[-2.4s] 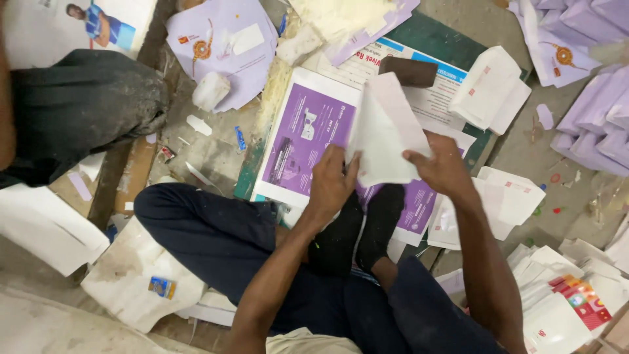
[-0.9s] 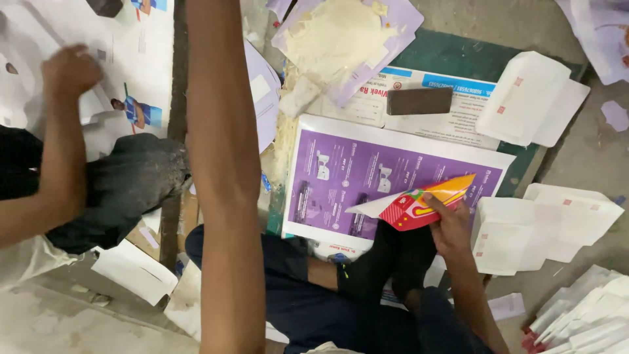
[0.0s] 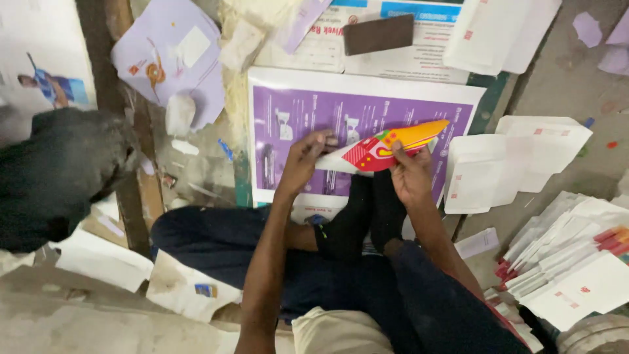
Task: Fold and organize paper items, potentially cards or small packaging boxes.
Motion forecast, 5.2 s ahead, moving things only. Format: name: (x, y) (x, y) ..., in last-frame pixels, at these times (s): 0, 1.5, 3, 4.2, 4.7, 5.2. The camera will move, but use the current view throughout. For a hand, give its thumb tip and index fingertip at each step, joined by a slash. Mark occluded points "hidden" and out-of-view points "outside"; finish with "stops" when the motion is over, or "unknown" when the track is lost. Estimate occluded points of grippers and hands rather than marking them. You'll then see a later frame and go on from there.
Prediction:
stack of white envelope blanks with red and yellow print: (381, 149) (374, 142) stops
left hand: (323, 140)/(333, 134) (314, 142)/(303, 126) (328, 134)/(331, 138) (331, 152)/(330, 139) (331, 154)/(328, 141) (333, 155)/(329, 146)

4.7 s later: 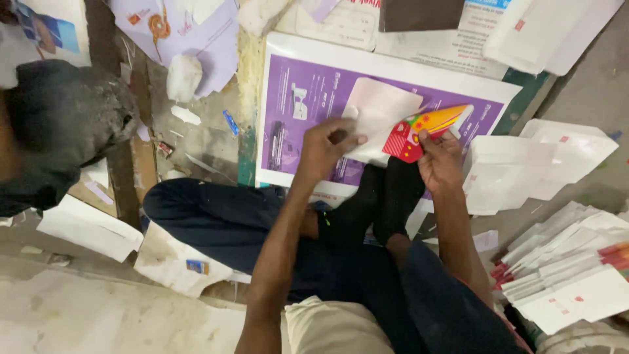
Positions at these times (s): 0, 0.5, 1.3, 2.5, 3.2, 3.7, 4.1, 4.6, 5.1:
stack of white envelope blanks with red and yellow print: (398, 126) (396, 124) (398, 115) (396, 115) (397, 119) (399, 112) (401, 108) (397, 112) (397, 113)
left hand: (350, 137)/(349, 122) (353, 139)/(349, 128) (356, 137)/(351, 124) (365, 139)/(358, 124) (362, 142)/(356, 128) (369, 130)/(367, 115) (373, 139)/(368, 121) (376, 144)/(368, 128) (372, 139)/(369, 126)
right hand: (422, 133)/(425, 118) (425, 127)/(428, 110) (426, 123)/(434, 101) (426, 131)/(433, 107) (430, 130)/(437, 106) (431, 132)/(441, 107) (435, 129)/(445, 107) (435, 134)/(441, 110) (436, 130)/(439, 110)

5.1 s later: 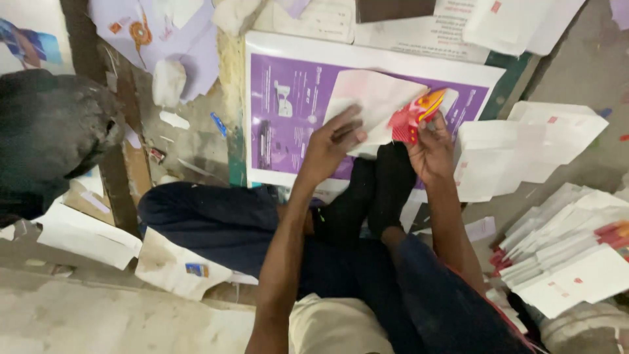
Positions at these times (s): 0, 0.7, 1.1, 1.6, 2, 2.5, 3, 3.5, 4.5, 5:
stack of white envelope blanks with red and yellow print: (381, 111) (381, 110) (384, 105) (383, 110) (377, 99) (389, 110) (390, 103) (389, 106) (384, 105) (380, 107)
left hand: (358, 138)/(355, 125) (369, 135)/(356, 118) (362, 131)/(355, 120) (360, 133)/(353, 127) (390, 137)/(389, 117) (366, 118)/(363, 105) (404, 139)/(409, 125) (376, 127)/(375, 111) (371, 132)/(368, 114) (365, 135)/(357, 121)
right hand: (422, 126)/(424, 106) (423, 118)/(427, 96) (423, 124)/(426, 103) (427, 121)/(431, 97) (447, 113)/(431, 104) (423, 133)/(435, 109) (434, 119)/(439, 102) (429, 127)/(438, 107) (431, 122)/(440, 102) (427, 130)/(436, 103)

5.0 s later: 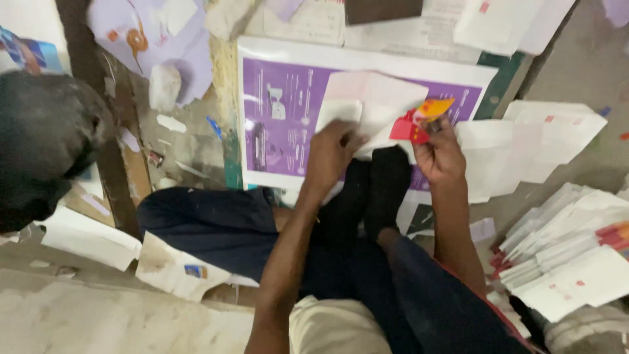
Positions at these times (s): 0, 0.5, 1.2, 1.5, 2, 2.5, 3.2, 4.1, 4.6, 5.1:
left hand: (360, 139)/(352, 125) (365, 141)/(357, 123) (360, 143)/(354, 134) (363, 144)/(357, 131) (362, 141)/(356, 129) (352, 152)/(352, 142) (361, 150)/(358, 137) (408, 128)/(408, 113) (388, 128)/(379, 107) (370, 152)/(362, 135)
right hand: (422, 133)/(431, 106) (422, 133)/(430, 110) (423, 128)/(432, 110) (424, 128)/(432, 108) (424, 126)/(432, 103) (423, 137)/(433, 107) (415, 135)/(420, 120) (442, 124)/(430, 117) (427, 133)/(435, 123) (428, 134)/(433, 116)

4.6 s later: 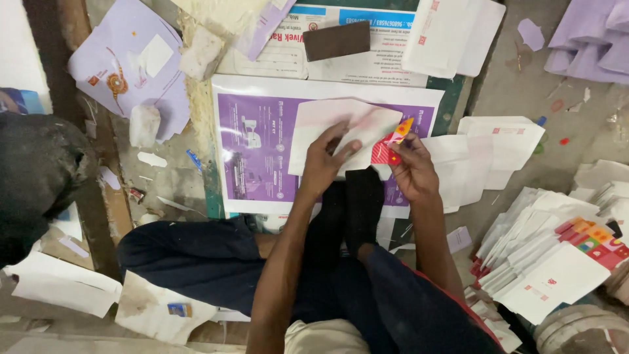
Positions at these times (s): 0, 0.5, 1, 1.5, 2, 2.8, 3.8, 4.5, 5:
stack of white envelope blanks with red and yellow print: (349, 135) (351, 136) (351, 132) (356, 135) (355, 136) (358, 129) (358, 129) (337, 130) (313, 127)
left hand: (358, 143)/(349, 125) (347, 167)/(339, 153) (357, 160)/(351, 146) (355, 163)/(349, 154) (362, 186)/(363, 172) (370, 157)/(360, 141) (349, 164)/(345, 153) (329, 163)/(313, 169) (412, 194)/(404, 164)
right hand: (397, 147)/(404, 138) (400, 149)/(402, 133) (399, 153)/(401, 135) (401, 150)/(404, 134) (427, 132)/(410, 138) (409, 145)/(408, 129) (392, 132)/(385, 123) (334, 123)/(348, 126) (436, 190)/(449, 180)

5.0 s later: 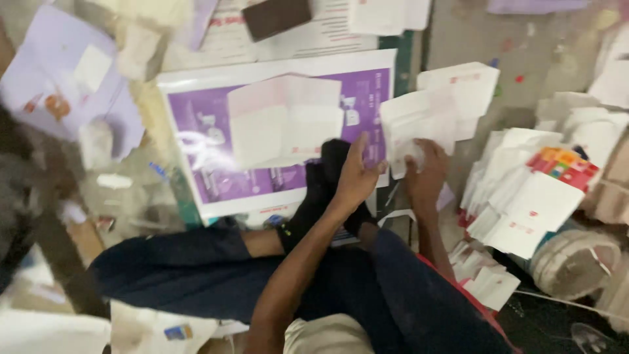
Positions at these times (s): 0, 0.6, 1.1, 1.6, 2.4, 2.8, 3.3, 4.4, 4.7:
stack of white envelope blanks with red and yellow print: (418, 128) (423, 133) (333, 151) (331, 109) (330, 107) (327, 104) (344, 124) (335, 108) (333, 110)
left hand: (384, 161)/(371, 132) (400, 139)/(392, 142) (305, 158)/(299, 169) (318, 147)/(311, 155) (315, 161)/(284, 166) (291, 101)/(279, 95) (301, 120)/(306, 111) (295, 134)/(285, 126) (297, 134)/(289, 125)
right hand: (406, 154)/(417, 141) (420, 155)/(441, 137) (371, 154)/(371, 140) (347, 113)/(340, 87) (357, 106)/(356, 86) (373, 122)/(350, 113) (358, 127)/(361, 108) (360, 115)/(365, 96) (360, 115)/(362, 96)

